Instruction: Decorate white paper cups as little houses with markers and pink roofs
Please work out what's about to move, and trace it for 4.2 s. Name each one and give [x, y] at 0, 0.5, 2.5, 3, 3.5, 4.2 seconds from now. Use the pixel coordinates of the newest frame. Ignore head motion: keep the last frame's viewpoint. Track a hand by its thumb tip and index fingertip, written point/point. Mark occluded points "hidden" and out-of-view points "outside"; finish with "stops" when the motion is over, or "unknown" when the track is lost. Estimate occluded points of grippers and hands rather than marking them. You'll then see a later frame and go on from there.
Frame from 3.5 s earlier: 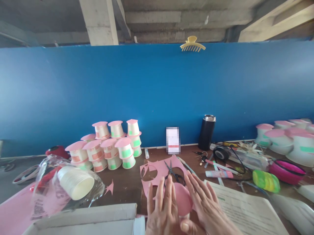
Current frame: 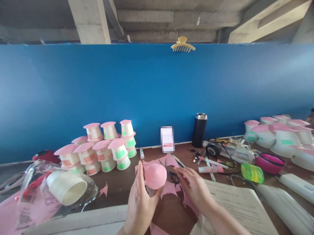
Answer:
white paper cup house with pink roof: [155, 180] [156, 181] hidden hidden [152, 179] [149, 172]
right hand: [180, 174]/[175, 170] [175, 178]/[173, 176] [175, 175]/[170, 168] [181, 172]/[173, 178] [178, 173]/[173, 176] [173, 179]/[172, 167]

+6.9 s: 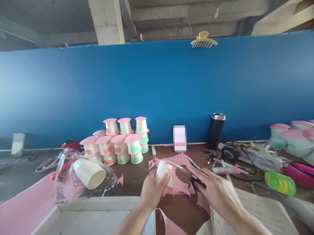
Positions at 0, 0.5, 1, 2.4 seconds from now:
white paper cup house with pink roof: [164, 173] [164, 173] [163, 173] [159, 170]
left hand: [169, 170]/[168, 175] [168, 170]/[167, 175] [168, 171]/[166, 173] [160, 174]/[149, 160]
right hand: [199, 179]/[188, 166] [199, 178]/[188, 167] [198, 177]/[189, 166] [189, 175]/[186, 171]

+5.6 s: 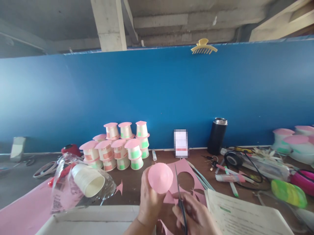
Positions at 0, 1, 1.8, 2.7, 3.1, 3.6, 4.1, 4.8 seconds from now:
white paper cup house with pink roof: hidden [176, 189] [182, 189] [183, 187] [185, 183] [183, 176] [183, 179] [180, 180]
black-handled scissors: [180, 201] hidden [195, 218] stops
right hand: [172, 208]/[172, 198] [177, 205]/[175, 184] [182, 194]/[178, 186] [183, 190]/[180, 182] [187, 188]/[183, 179] [186, 188]/[181, 178] [183, 194]/[190, 175] [181, 196]/[181, 181]

